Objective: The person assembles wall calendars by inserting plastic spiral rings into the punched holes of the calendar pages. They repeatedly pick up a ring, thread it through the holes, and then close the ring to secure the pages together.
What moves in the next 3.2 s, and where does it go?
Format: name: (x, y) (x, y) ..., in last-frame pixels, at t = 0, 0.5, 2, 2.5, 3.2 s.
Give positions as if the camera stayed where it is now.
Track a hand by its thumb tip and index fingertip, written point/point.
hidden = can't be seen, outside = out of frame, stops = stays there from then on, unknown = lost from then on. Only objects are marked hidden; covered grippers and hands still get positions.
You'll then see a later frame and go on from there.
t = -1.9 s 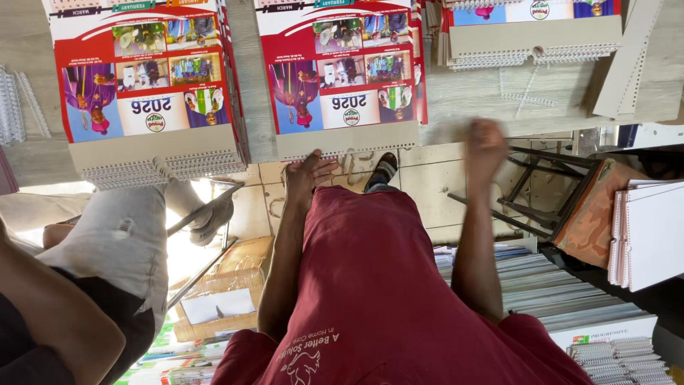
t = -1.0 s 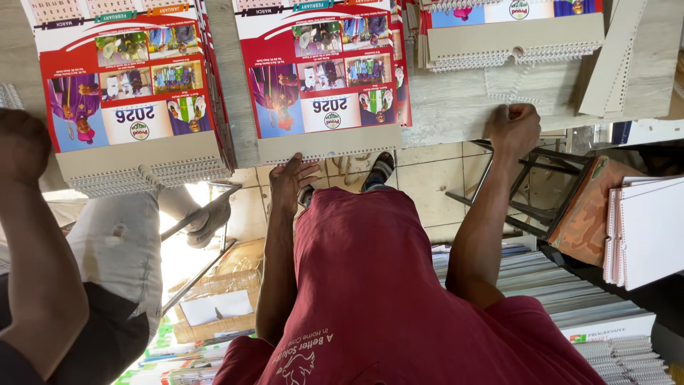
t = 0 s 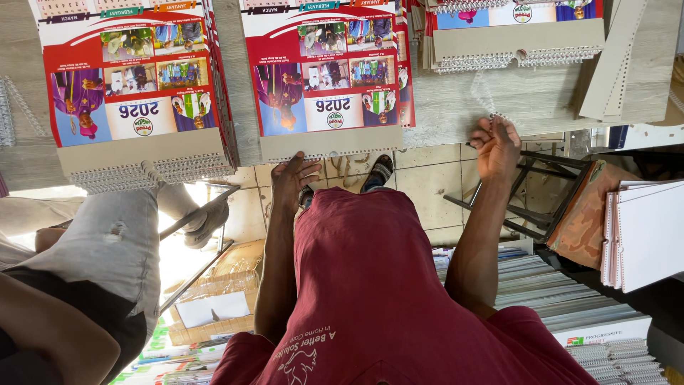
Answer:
white spiral binding ring: (492, 110) (491, 111) (474, 125) (473, 131) (480, 128)
white spiral binding ring: (481, 91) (489, 90) (485, 91) (471, 99) (471, 118)
left hand: (302, 152)/(303, 163) (303, 152)/(304, 163) (462, 119)/(464, 109) (463, 122)/(468, 120) (469, 135)/(469, 131)
right hand: (497, 117)/(496, 120) (497, 119)/(488, 118) (473, 130)/(477, 126) (481, 130)/(480, 124) (489, 125)/(489, 122)

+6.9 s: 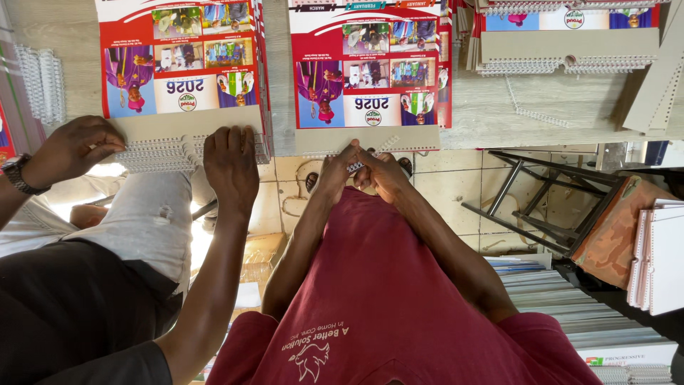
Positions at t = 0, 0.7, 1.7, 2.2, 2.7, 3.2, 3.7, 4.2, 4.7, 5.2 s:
red 2026 calendar with grey header: (366, 59) (366, 58) (370, 51) (368, 54) (369, 56) (371, 55) (379, 52) outside outside outside
white spiral binding ring: (369, 158) (402, 151) (410, 150) (407, 150) (402, 155) (403, 151) (417, 148) (602, 34) outside (623, 3)
left hand: (356, 137)/(360, 140) (354, 140)/(364, 143) (390, 149)/(382, 150) (383, 147)/(379, 149) (384, 149)/(378, 151) (388, 154)/(380, 152) (318, 152)/(321, 146) (478, 12)/(472, 6) outside/(506, 2) (425, 78)/(428, 68)
right hand: (357, 151)/(364, 174) (388, 151)/(388, 148) (394, 144)/(397, 154) (434, 139)/(430, 149) (431, 136)/(428, 155) (437, 134)/(428, 153) (423, 137)/(411, 161) (616, 25)/(610, 42) outside/(635, 13) (468, 119)/(461, 119)

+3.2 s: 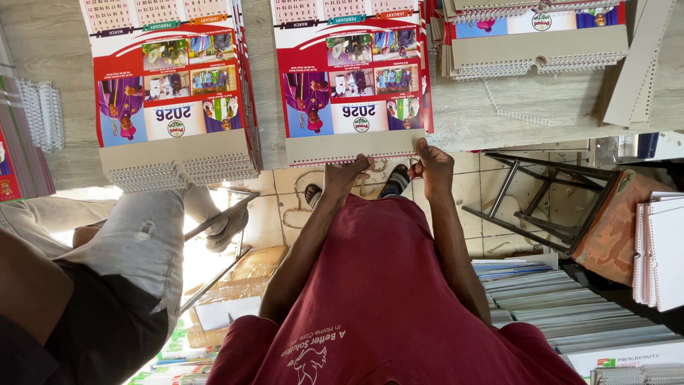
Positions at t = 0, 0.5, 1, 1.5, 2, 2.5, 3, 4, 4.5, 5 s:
red 2026 calendar with grey header: (352, 66) (358, 63) outside outside outside stops
white spiral binding ring: (391, 157) (403, 153) (574, 33) outside (590, 2) stops
left hand: (374, 161)/(366, 159) (306, 163)/(310, 157) (445, 20)/(440, 15) outside/(474, 8) (401, 86)/(403, 76) (396, 101)/(395, 97) (399, 100)/(402, 98) (404, 78)/(403, 75) (391, 69)/(390, 57) (343, 83)/(330, 62)
right hand: (421, 139)/(415, 158) (404, 143)/(395, 166) (583, 23)/(580, 39) outside/(600, 11) (448, 123)/(442, 123) (437, 129)/(440, 135) (420, 128)/(425, 141) (406, 136)/(416, 145) (398, 161)/(406, 115) (332, 181)/(332, 149)

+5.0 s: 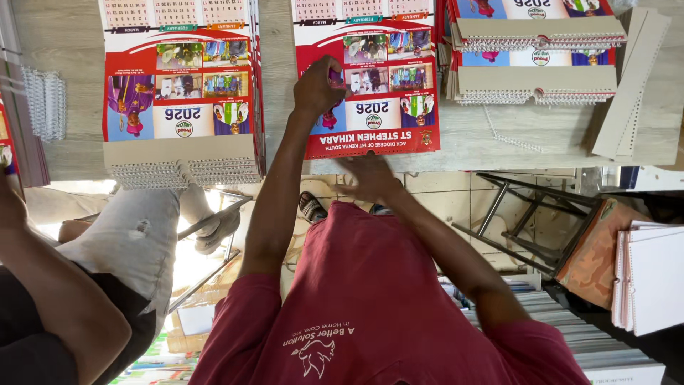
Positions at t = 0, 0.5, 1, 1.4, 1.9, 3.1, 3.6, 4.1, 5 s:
red 2026 calendar pages: (366, 64) (361, 63) (364, 66) (366, 87) (365, 86) (370, 86) (370, 89) (372, 85) (376, 85)
grey punched cardboard strip: (625, 86) (625, 86) (625, 86) (633, 78) outside (378, 167) (376, 168) (376, 165) (381, 172)
white spiral binding ring: (520, 143) (520, 143) (520, 143) (520, 143) (520, 143) (520, 143) (515, 144) (512, 142) (455, 142)
white spiral binding ring: (489, 121) (489, 121) (489, 121) (489, 121) (489, 121) (489, 121) (499, 123) (511, 126) (489, 142)
left hand: (350, 95)/(339, 75) (340, 85)/(327, 82) (317, 137)/(323, 141) (320, 173)/(324, 171) (318, 173)/(320, 173) (318, 174)/(323, 176) (317, 175)/(319, 173) (316, 171)/(313, 185) (470, 149)/(479, 130)
right hand: (333, 189)/(334, 158) (352, 170)/(353, 142) (411, 169)/(399, 149) (591, 131)/(618, 138) (680, 151)/(667, 151) (422, 179)/(415, 152) (519, 145)/(520, 140) (515, 152)/(505, 146) (494, 155)/(485, 139)

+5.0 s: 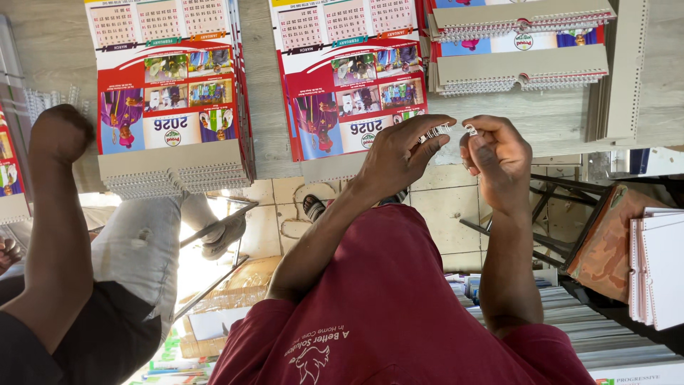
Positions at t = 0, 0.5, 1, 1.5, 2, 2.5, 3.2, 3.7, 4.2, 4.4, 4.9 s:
white spiral binding ring: (434, 132) (404, 134) (388, 175) (348, 191) (326, 190) (386, 175) (434, 165) (440, 162) (345, 172) (326, 177) (322, 183)
white spiral binding ring: (470, 129) (482, 119) (502, 121) stops
left hand: (446, 138)/(453, 117) (416, 139)/(423, 130) (404, 182)/(402, 169) (302, 173)/(314, 180) (306, 178)/(313, 178) stops
right hand: (474, 142)/(465, 127) (482, 121)/(476, 117) (379, 200)/(376, 196) (342, 200)/(333, 192) (331, 190)/(323, 184) (372, 170)/(383, 158) (432, 166)/(434, 153) (432, 165)/(436, 154) (353, 174)/(341, 177) (340, 179)/(328, 171) (317, 186)/(312, 184)

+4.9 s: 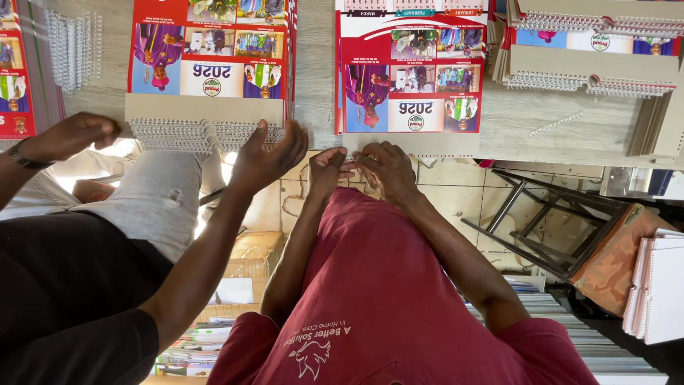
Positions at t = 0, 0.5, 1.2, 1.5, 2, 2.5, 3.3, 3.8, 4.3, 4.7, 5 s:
grey punched cardboard strip: (411, 145) (414, 145) (411, 146) (414, 145) (400, 143) (396, 146) (403, 147) (398, 146) stops
white spiral binding ring: (366, 160) (375, 156) (376, 160) (379, 156) (363, 152) (358, 154) (365, 157) (359, 155) (358, 156) (351, 161) (354, 156)
white spiral binding ring: (556, 124) (556, 124) (556, 124) (556, 124) (556, 124) (548, 119) (440, 160) (435, 160) (437, 161) (428, 168) (429, 166)
left hand: (344, 151)/(350, 152) (355, 154)/(354, 150) (360, 155)/(359, 157) (358, 152)/(354, 144) (387, 147)/(388, 158) (387, 147)/(378, 164) (398, 154)/(400, 156) (411, 160)/(405, 162) (414, 161)/(406, 160) (407, 163)/(403, 163) (413, 160)/(404, 158)
right hand: (361, 163)/(357, 160) (356, 171)/(359, 181) (390, 153)/(388, 161) (403, 149)/(402, 167) (431, 155)/(425, 169) (545, 119)/(542, 119) (431, 167)/(428, 165) (422, 168)/(421, 168) (427, 156)/(424, 167) (454, 155)/(449, 168) (459, 151)/(448, 167)

